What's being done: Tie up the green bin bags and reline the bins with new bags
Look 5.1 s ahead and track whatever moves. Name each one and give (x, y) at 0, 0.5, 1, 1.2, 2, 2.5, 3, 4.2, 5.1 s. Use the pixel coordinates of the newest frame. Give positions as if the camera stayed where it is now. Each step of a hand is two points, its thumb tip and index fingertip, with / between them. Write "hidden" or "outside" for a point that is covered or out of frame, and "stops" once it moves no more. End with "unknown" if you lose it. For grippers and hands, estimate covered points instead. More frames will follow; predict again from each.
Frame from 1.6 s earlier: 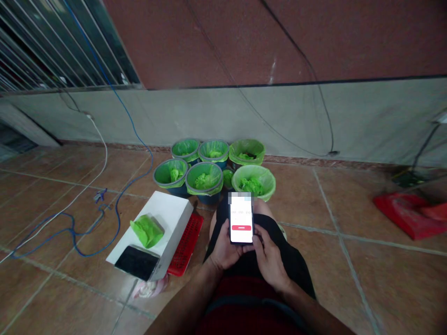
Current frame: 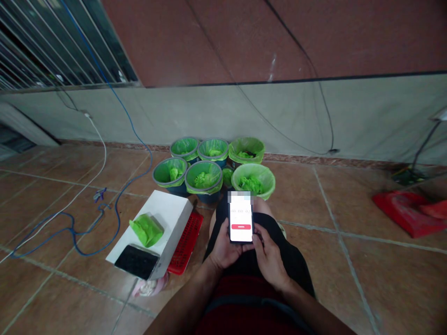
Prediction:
smartphone with lit screen: (241, 218) (241, 218) (241, 217) (241, 217) (241, 217) (241, 217) (241, 216) (191, 209) (174, 219)
left hand: (229, 219)/(249, 221) (229, 219)/(250, 221) (229, 219)/(250, 221) (230, 219)/(249, 220) (229, 219)/(249, 221) (229, 219)/(248, 220) (229, 219)/(250, 220) (181, 215)/(197, 207) (164, 226)/(171, 217)
right hand: (255, 237)/(252, 225) (255, 236)/(252, 225) (255, 236)/(252, 225) (255, 236)/(252, 225) (255, 236)/(252, 225) (256, 233)/(254, 222) (257, 233)/(255, 220) (244, 227)/(240, 216) (181, 210)/(183, 220)

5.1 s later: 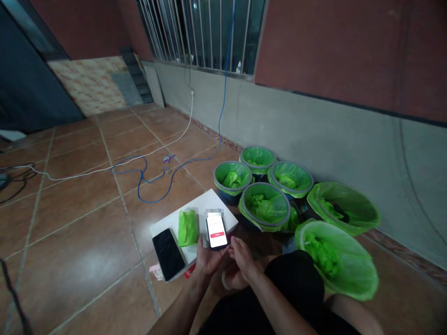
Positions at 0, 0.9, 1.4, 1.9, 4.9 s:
smartphone with lit screen: (216, 229) (215, 213) stops
pale blue-grey bin: (330, 261) (330, 261) (330, 261) (327, 253) (337, 254)
right hand: (232, 234)/(227, 242) (338, 268)/(324, 261) outside (368, 281)/(360, 280) (366, 289)/(365, 286)

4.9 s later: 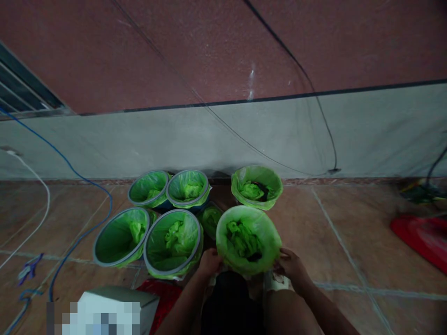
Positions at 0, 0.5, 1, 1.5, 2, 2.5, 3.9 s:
green drawstring bin bag: (248, 239) (249, 244) (251, 243) (251, 240) (258, 234) stops
right hand: (274, 259)/(276, 251) (275, 259)/(275, 261) (273, 256)/(273, 262) (278, 256)/(279, 257) (291, 240)/(285, 248) (280, 226)/(280, 228) (281, 237)/(281, 230)

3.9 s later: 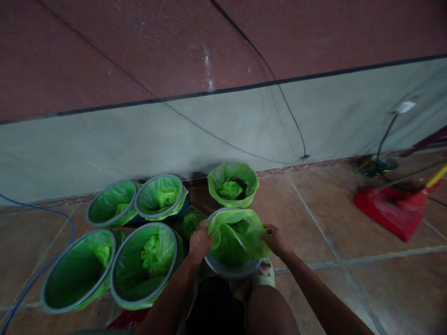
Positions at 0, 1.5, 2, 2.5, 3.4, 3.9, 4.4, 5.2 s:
green drawstring bin bag: (236, 235) (236, 243) (237, 245) (235, 241) (235, 240) (234, 240) (232, 243) (224, 262)
left hand: (210, 234)/(205, 222) (212, 204)/(214, 198) (227, 239)/(223, 239) (221, 233)/(222, 238) unknown
right hand: (261, 235)/(261, 227) (253, 275)/(250, 275) (256, 233)/(263, 245) (249, 225)/(248, 230) (266, 243)/(268, 244) (258, 229)/(258, 232) (261, 242)/(261, 244) (237, 204)/(237, 207)

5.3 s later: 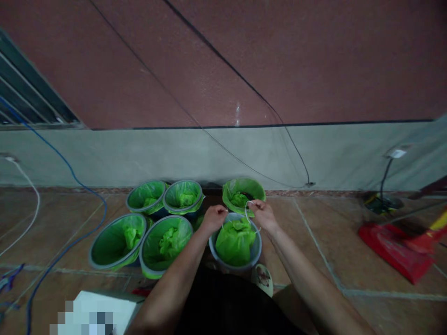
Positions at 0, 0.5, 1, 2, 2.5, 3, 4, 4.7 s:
left hand: (227, 215)/(230, 218) (232, 210)/(234, 211) (232, 205)/(236, 209) (254, 242)/(256, 248) (240, 218)/(241, 224) (240, 223)/(248, 218) (233, 214)/(233, 219) (245, 218)/(243, 216)
right hand: (248, 204)/(248, 208) (248, 205)/(249, 210) (235, 210)/(237, 212) (253, 194)/(252, 195) (245, 227)/(245, 233) (242, 218)/(240, 220) (255, 216)/(252, 219) (245, 211)/(243, 212)

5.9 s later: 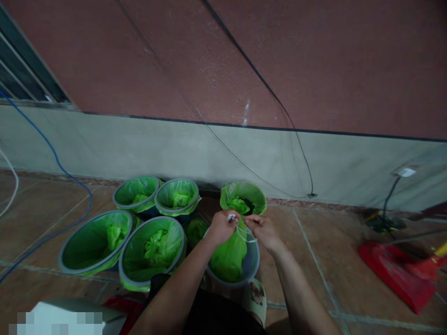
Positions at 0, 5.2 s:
green drawstring bin bag: (230, 253) (204, 201)
right hand: (245, 220)/(243, 223) (194, 218)/(195, 219)

